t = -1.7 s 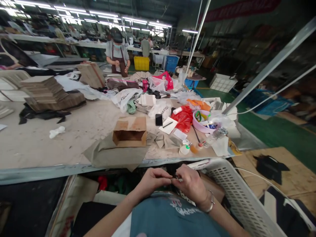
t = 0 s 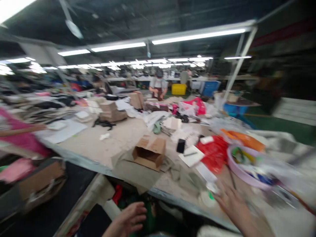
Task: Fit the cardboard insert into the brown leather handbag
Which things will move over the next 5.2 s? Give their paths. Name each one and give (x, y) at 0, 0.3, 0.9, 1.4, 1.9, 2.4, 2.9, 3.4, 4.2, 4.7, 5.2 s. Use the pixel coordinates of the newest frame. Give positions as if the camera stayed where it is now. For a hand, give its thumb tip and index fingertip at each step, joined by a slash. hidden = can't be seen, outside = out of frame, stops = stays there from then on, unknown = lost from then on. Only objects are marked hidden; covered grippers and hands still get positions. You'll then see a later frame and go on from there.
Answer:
glue bottle with green cap: (207, 198) (192, 194) (168, 188) (146, 183) (153, 180) (155, 177) (161, 178) (164, 181) (172, 204) (204, 199) (215, 198)
small brown leather tab with metal fitting: hidden hidden hidden (167, 199) (169, 204) (173, 209) (181, 218) (184, 225) (194, 228) hidden hidden

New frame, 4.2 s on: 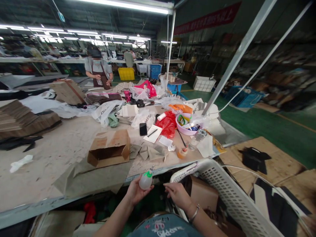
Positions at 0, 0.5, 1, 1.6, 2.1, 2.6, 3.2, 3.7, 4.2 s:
glue bottle with green cap: (146, 180) (166, 159) (173, 154) (171, 157) stops
small brown leather tab with metal fitting: (163, 185) hidden hidden hidden hidden hidden (162, 165) (159, 177) hidden
thin white stick: hidden hidden hidden (166, 150) (165, 151) (170, 134) (169, 131) stops
left hand: (143, 174)/(149, 177) (164, 161)/(166, 156) (176, 159)/(174, 150) (171, 162)/(169, 154) (170, 159)/(168, 154) (172, 134)/(170, 136) (147, 169)/(148, 172) (146, 173)/(147, 178) (158, 193)/(169, 190)
right hand: (167, 187)/(164, 191) (171, 182)/(175, 191) (175, 192)/(176, 196) (171, 192)/(171, 195) unknown

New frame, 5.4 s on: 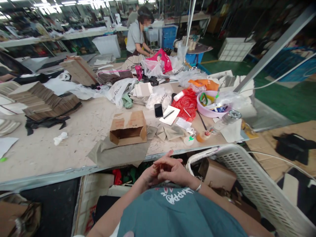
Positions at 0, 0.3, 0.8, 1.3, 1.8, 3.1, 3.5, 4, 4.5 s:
small brown leather tab with metal fitting: hidden (165, 165) (167, 173) (171, 173) (175, 172) (172, 176) hidden hidden hidden
left hand: (158, 170)/(174, 159) (165, 175)/(167, 156) (170, 179)/(170, 159) (174, 178)/(180, 166) (170, 176)/(177, 166) (170, 180)/(174, 168) (171, 179)/(175, 167) (171, 177)/(174, 165) (173, 180)/(178, 167)
right hand: (159, 176)/(154, 167) (163, 171)/(165, 173) (171, 178)/(163, 175) (167, 168)/(166, 173) (173, 180)/(166, 176) (173, 182)/(163, 178) (173, 181)/(163, 177) (172, 179)/(163, 177) (164, 175)/(166, 182)

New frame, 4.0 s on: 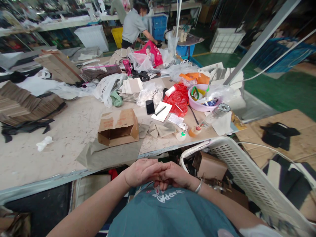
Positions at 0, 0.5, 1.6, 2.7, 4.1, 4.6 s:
small brown leather tab with metal fitting: hidden hidden (158, 186) (162, 176) (166, 176) hidden
left hand: (159, 178)/(162, 165) (161, 181)/(166, 167) (158, 188)/(160, 172) (158, 188)/(160, 190) (166, 179)/(167, 173) (165, 180)/(161, 182)
right hand: (160, 180)/(151, 178) (152, 177)/(155, 182) (160, 193)/(150, 184) (162, 190)/(158, 167) (163, 176)/(159, 161) (160, 182)/(156, 162)

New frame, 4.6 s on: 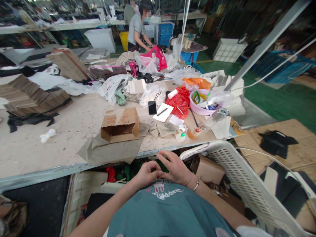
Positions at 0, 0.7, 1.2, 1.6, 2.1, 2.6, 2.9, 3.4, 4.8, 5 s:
left hand: (163, 174)/(159, 176) (159, 169)/(156, 173) (159, 172)/(159, 168) (151, 161)/(152, 166) (158, 177)/(158, 178) (158, 172)/(157, 176) (150, 166)/(150, 171) (150, 158)/(149, 150) (138, 143)/(148, 138) (136, 141)/(140, 136)
right hand: (158, 176)/(156, 157) (159, 172)/(158, 152) (161, 168)/(158, 151) (158, 176)/(156, 156) (157, 177)/(151, 160) (156, 180)/(157, 148) (159, 175)/(162, 144) (170, 151)/(152, 155) (142, 146)/(143, 136) (140, 152)/(137, 139)

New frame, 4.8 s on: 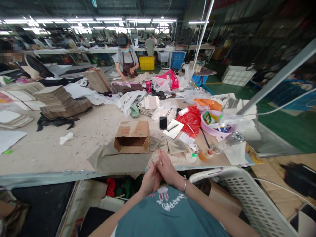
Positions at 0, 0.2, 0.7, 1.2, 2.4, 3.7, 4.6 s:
left hand: (153, 160)/(162, 156) (151, 157)/(155, 152) (150, 155)/(150, 162) (144, 157)/(146, 157) (132, 165)/(153, 170) (139, 185)/(153, 167) (139, 173)/(154, 169)
right hand: (156, 163)/(157, 152) (153, 169)/(151, 155) (154, 164)/(145, 160) (150, 160)/(148, 150) (158, 160)/(160, 165) (139, 191)/(143, 196) (152, 167)/(152, 171)

